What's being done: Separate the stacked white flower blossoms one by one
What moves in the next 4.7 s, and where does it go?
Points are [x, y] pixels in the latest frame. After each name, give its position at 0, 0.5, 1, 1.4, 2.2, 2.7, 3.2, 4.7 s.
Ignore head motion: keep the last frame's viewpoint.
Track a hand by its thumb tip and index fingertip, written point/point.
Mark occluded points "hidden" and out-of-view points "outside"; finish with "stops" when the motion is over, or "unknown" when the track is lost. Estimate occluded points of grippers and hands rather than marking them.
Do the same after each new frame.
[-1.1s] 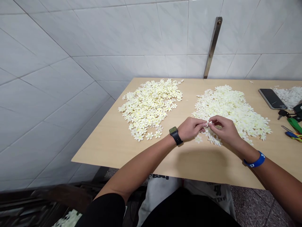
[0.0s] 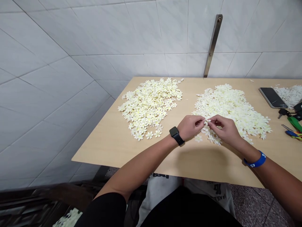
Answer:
left hand: [203, 122]/[205, 125] [207, 123]/[202, 128] [208, 124]/[200, 129] [206, 123]/[199, 129] [201, 120]/[202, 122] [202, 121]/[202, 121] [204, 122]/[206, 119] [205, 118]/[204, 120]

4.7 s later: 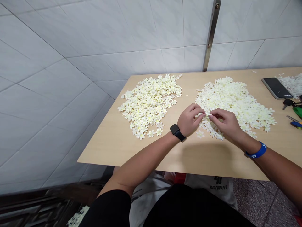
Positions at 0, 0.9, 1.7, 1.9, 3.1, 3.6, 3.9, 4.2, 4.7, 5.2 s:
left hand: [206, 114]/[205, 115] [205, 116]/[208, 117] [207, 118]/[207, 122] [206, 119]/[206, 123] [206, 118]/[206, 122] [207, 118]/[206, 123] [207, 119]/[206, 123] [208, 119]/[205, 123] [203, 116]/[201, 121] [200, 113]/[198, 118]
right hand: [210, 116]/[209, 117] [208, 118]/[208, 115] [210, 116]/[211, 116] [210, 117]/[211, 116] [208, 119]/[207, 120] [209, 119]/[207, 121] [210, 118]/[207, 121] [210, 118]/[208, 121] [215, 114]/[214, 117] [217, 111]/[216, 114]

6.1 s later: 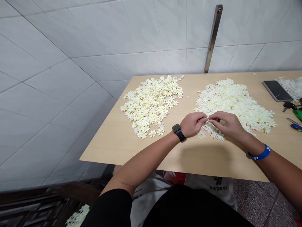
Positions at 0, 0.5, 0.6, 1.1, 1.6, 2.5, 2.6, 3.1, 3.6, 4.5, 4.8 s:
right hand: [210, 120]/[208, 121] [210, 120]/[210, 122] [210, 121]/[210, 122] [210, 119]/[210, 122] [213, 119]/[210, 123] [211, 120]/[209, 123] [211, 121]/[209, 123] [212, 120]/[210, 123] [212, 120]/[210, 124] [223, 109]/[222, 111] [230, 105]/[228, 112]

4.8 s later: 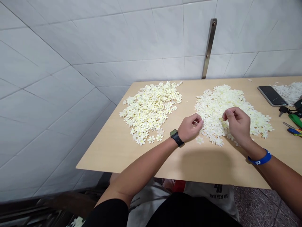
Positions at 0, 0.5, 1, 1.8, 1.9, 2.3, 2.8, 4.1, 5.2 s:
left hand: [202, 122]/[200, 124] [205, 123]/[204, 126] [206, 124]/[207, 128] [207, 124]/[207, 128] [207, 124]/[207, 128] [204, 124]/[204, 128] [200, 124]/[196, 125] [202, 121]/[201, 125] [207, 122]/[207, 117]
right hand: [226, 110]/[225, 117] [207, 125]/[205, 126] [207, 126]/[209, 128] [208, 125]/[207, 127] [209, 125]/[207, 127] [214, 120]/[213, 123] [213, 121]/[213, 123] [227, 110]/[227, 106] [207, 125]/[207, 124]

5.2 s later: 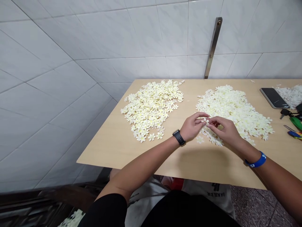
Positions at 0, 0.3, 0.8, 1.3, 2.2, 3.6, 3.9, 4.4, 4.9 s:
small stack of white flower blossoms: [206, 121] [208, 121] [208, 121] [207, 122] [209, 123] [207, 122] [208, 122] [220, 115] [218, 115]
left hand: [208, 122]/[208, 117] [207, 123]/[208, 120] [205, 122]/[205, 124] [205, 120]/[202, 127] [209, 123]/[202, 128] [207, 120]/[198, 127] [209, 122]/[200, 128] [206, 123]/[201, 123] [207, 120]/[199, 125]
right hand: [208, 124]/[208, 123] [211, 123]/[209, 125] [210, 124]/[210, 121] [209, 125]/[208, 123] [213, 121]/[211, 123] [209, 124]/[208, 120] [207, 124]/[207, 122] [217, 114]/[220, 115] [216, 115]/[219, 116]

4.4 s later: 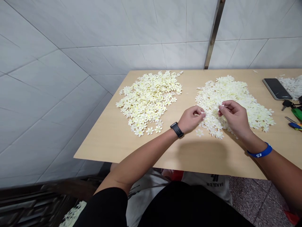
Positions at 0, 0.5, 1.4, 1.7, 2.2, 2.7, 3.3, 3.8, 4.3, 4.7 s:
small stack of white flower blossoms: [220, 107] [219, 107] [209, 115] [209, 115] [216, 111] [214, 112] [208, 117] [208, 115] [209, 115] [215, 111]
left hand: [206, 116]/[201, 117] [207, 113]/[199, 119] [207, 114]/[205, 117] [207, 113]/[203, 118] [204, 115]/[204, 111] [207, 118]/[204, 111] [206, 115]/[205, 117] [207, 115]/[207, 117] [207, 114]/[202, 118] [205, 114]/[202, 117]
right hand: [218, 107]/[221, 107] [216, 108]/[219, 108] [210, 116]/[210, 116] [209, 117]/[209, 116] [214, 111]/[216, 110] [213, 112]/[214, 112] [208, 118]/[209, 118] [208, 117]/[210, 118] [208, 117]/[209, 117] [214, 112]/[214, 112]

